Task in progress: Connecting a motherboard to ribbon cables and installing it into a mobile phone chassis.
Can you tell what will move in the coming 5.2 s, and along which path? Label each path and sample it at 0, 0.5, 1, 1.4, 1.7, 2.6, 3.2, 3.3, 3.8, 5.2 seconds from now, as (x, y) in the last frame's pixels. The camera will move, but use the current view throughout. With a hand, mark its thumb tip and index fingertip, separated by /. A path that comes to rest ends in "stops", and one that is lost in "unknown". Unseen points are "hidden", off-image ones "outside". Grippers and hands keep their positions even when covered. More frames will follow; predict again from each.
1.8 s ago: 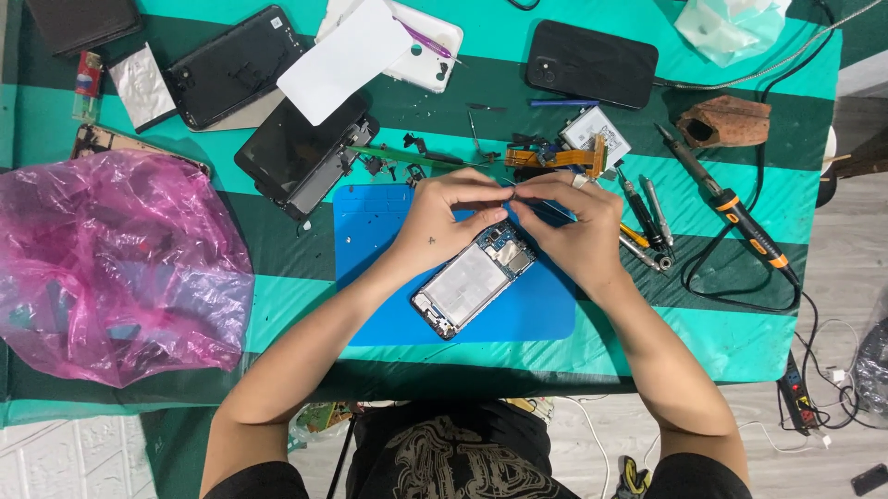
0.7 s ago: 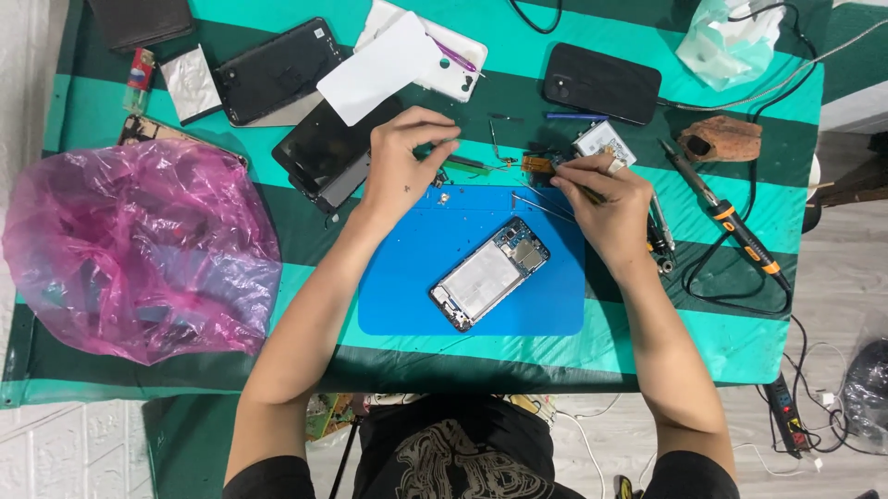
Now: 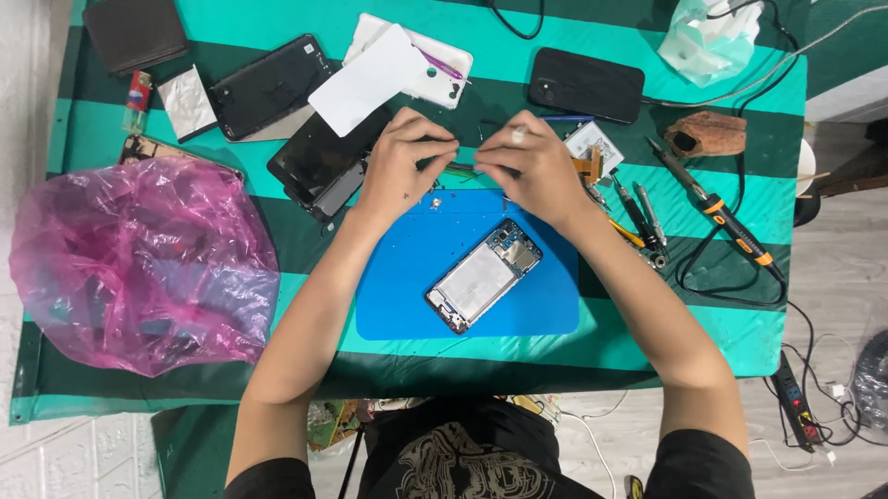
left hand: (453, 148)/(461, 144) (451, 152)/(459, 122) (451, 152)/(461, 121) (449, 152)/(459, 121) (438, 138)/(450, 109) (504, 187)/(500, 178) (511, 188)/(520, 184) (510, 187)/(516, 186) (504, 185)/(504, 190) (497, 178)/(514, 177)
right hand: (478, 156)/(477, 158) (464, 149)/(460, 138) (463, 147)/(461, 137) (465, 147)/(460, 135) (462, 154)/(451, 138) (491, 187)/(505, 163) (504, 202)/(519, 173) (502, 202)/(517, 176) (514, 195)/(509, 184) (516, 197)/(506, 193)

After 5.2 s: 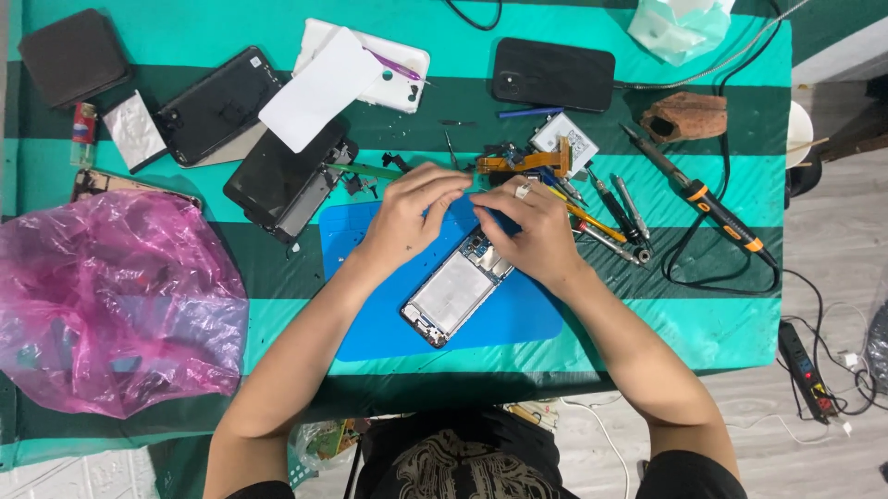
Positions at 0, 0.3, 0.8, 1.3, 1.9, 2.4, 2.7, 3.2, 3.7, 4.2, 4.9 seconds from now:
open phone chassis: (458, 286) (458, 286) (458, 286) (458, 286) (449, 271) (445, 266) (445, 266) (445, 266) (445, 266) (440, 269) (451, 268)
blue phone motherboard: (487, 254) (487, 254) (487, 254) (487, 254) (471, 236) (466, 229) stops
left hand: (458, 185)/(476, 183) (454, 187)/(468, 191) (445, 176)/(456, 181) (425, 158)/(422, 131) (423, 155)/(424, 149) (420, 153)/(426, 146) (419, 153)/(427, 149) (440, 182)/(449, 180) (466, 249)/(466, 211) (468, 250)/(468, 209) (475, 246)/(456, 216)
right hand: (480, 204)/(469, 201) (480, 203)/(472, 200) (504, 183)/(492, 169) (502, 195)/(495, 194) (491, 262)/(476, 213) (497, 215)/(496, 203) (501, 207)/(503, 203) (513, 222)/(495, 205) (498, 226)/(498, 216) (506, 221)/(509, 212) (503, 217)/(506, 208)

